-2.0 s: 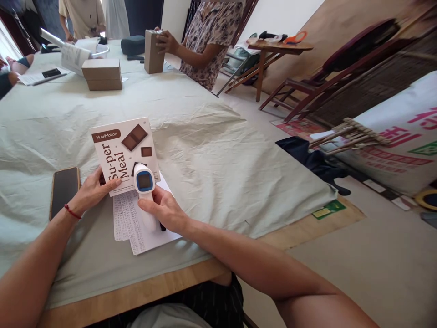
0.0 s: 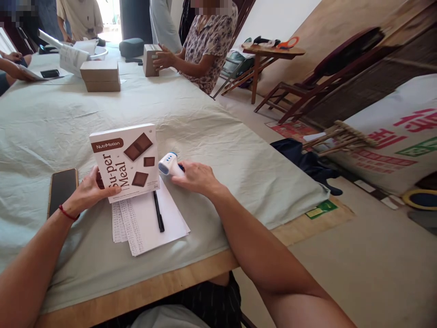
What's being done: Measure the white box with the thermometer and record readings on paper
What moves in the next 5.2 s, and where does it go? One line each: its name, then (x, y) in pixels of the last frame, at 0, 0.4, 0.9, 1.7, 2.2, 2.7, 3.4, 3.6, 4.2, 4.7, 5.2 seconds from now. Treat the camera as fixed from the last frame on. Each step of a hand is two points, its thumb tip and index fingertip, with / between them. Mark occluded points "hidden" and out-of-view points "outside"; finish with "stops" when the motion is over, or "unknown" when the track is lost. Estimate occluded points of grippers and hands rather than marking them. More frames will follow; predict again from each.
white Super Meal box: (125, 161) (117, 150) stops
white and blue infrared thermometer: (173, 167) (176, 178) stops
black pen: (158, 211) (158, 211) (155, 205) (165, 190) (164, 196) stops
left hand: (122, 189)/(115, 170) (117, 181)/(106, 164) (109, 174)/(87, 153) (164, 246)/(173, 225) (164, 253)/(172, 224) stops
right hand: (176, 177)/(177, 171) (154, 195)/(157, 190) (157, 199)/(145, 197) (146, 192)/(143, 192) (146, 200)/(146, 197) (145, 200)/(146, 202) stops

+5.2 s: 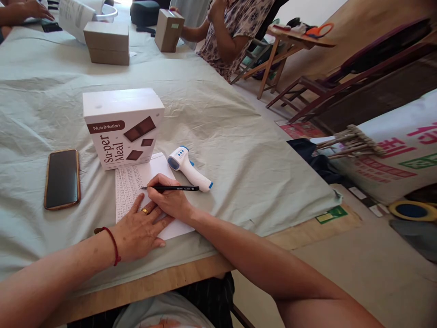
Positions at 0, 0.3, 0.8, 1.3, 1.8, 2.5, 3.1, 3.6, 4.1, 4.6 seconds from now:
black pen: (171, 188) (172, 187) (172, 187) (173, 186) (173, 186) (174, 186) (174, 186) (174, 185) (177, 188) (161, 194)
left hand: (166, 243)/(175, 215) (166, 243)/(176, 215) (166, 244)/(174, 216) (165, 243)/(173, 216) (166, 243)/(174, 215) (165, 243)/(174, 215) (165, 242)/(175, 215) (164, 243)/(175, 215) (164, 242)/(174, 215) (118, 186)/(101, 194)
right hand: (150, 188)/(151, 191) (151, 189)/(152, 192) (152, 188)/(153, 191) (153, 188)/(153, 190) (152, 188)/(153, 191) (153, 188)/(154, 190) (152, 188)/(154, 191) (153, 188)/(155, 191) (156, 177)/(150, 177) (164, 180)/(144, 178)

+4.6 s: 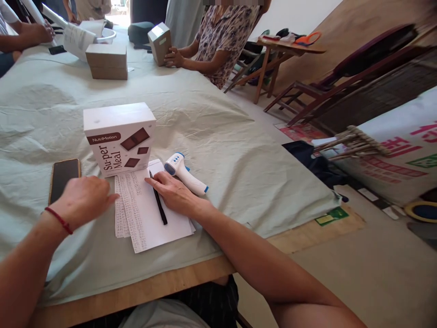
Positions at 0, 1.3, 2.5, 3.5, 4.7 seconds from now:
white Super Meal box: (119, 138) (127, 144) stops
white and blue infrared thermometer: (184, 174) (184, 174) (155, 179) (153, 179) (181, 157)
black pen: (158, 199) (170, 221) stops
left hand: (119, 192)/(102, 199) (120, 165)/(114, 158) (121, 165)/(117, 161) (121, 170)/(118, 158) (123, 171)/(115, 162)
right hand: (162, 186)/(143, 183) (143, 224)/(139, 193) (149, 188)/(149, 190) (143, 187)/(145, 189) (171, 160)/(170, 159)

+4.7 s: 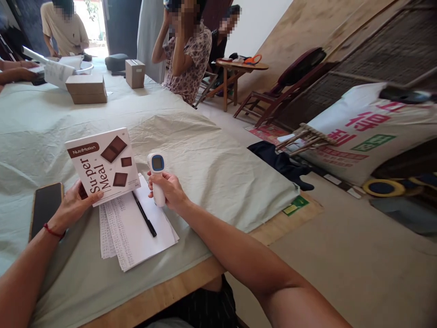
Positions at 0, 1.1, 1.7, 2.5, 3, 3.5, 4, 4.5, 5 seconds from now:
white Super Meal box: (105, 166) (94, 162) (86, 163) stops
white and blue infrared thermometer: (157, 173) (157, 181) (162, 189) stops
black pen: (144, 214) (144, 214) (145, 215) (155, 210) stops
left hand: (106, 192)/(99, 183) (96, 189)/(82, 173) (82, 183)/(47, 159) (137, 239)/(119, 194) (136, 236)/(115, 193) stops
right hand: (148, 177)/(149, 175) (156, 190)/(165, 189) (138, 207)/(137, 197) (138, 200)/(128, 202) (136, 214)/(135, 215) stops

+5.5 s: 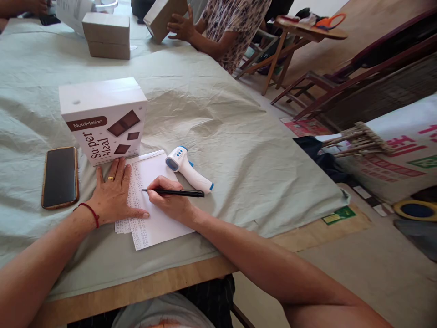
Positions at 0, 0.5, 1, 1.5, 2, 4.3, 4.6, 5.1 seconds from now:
black pen: (173, 192) (174, 193) (175, 191) (175, 192) (176, 191) (164, 205) stops
right hand: (150, 192)/(151, 194) (151, 193)/(152, 195) (151, 191)/(153, 194) (151, 192)/(152, 193) (152, 191)/(154, 193) (146, 220)/(138, 189) (148, 228)/(136, 184) (147, 227)/(135, 182)

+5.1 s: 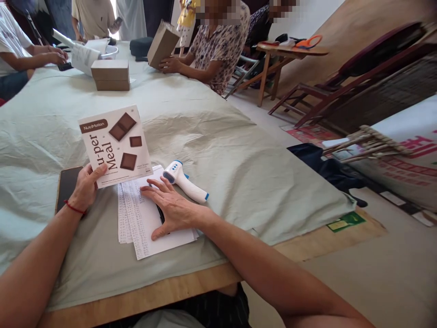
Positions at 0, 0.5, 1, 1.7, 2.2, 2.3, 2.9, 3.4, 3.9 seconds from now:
white Super Meal box: (117, 147) (127, 154) (126, 156) (125, 157) (125, 157) (124, 156) stops
white and blue infrared thermometer: (184, 181) (184, 181) (175, 171) (152, 191) (152, 193) (152, 193) (158, 191) (181, 168) (183, 166)
left hand: (109, 163)/(110, 159) (121, 171)/(116, 165) (124, 180)/(118, 166) (128, 182)/(121, 168) (127, 183)/(122, 170) (128, 183)/(123, 170) (129, 183)/(125, 169) (126, 184)/(122, 169) (125, 183)/(120, 170)
right hand: (150, 238)/(138, 195) (152, 230)/(144, 202) (174, 179)/(179, 177) (144, 197)/(145, 199) (143, 199)/(148, 203) (143, 199)/(147, 202) (146, 205)/(151, 198) (169, 174)/(172, 176) (172, 170)/(174, 173)

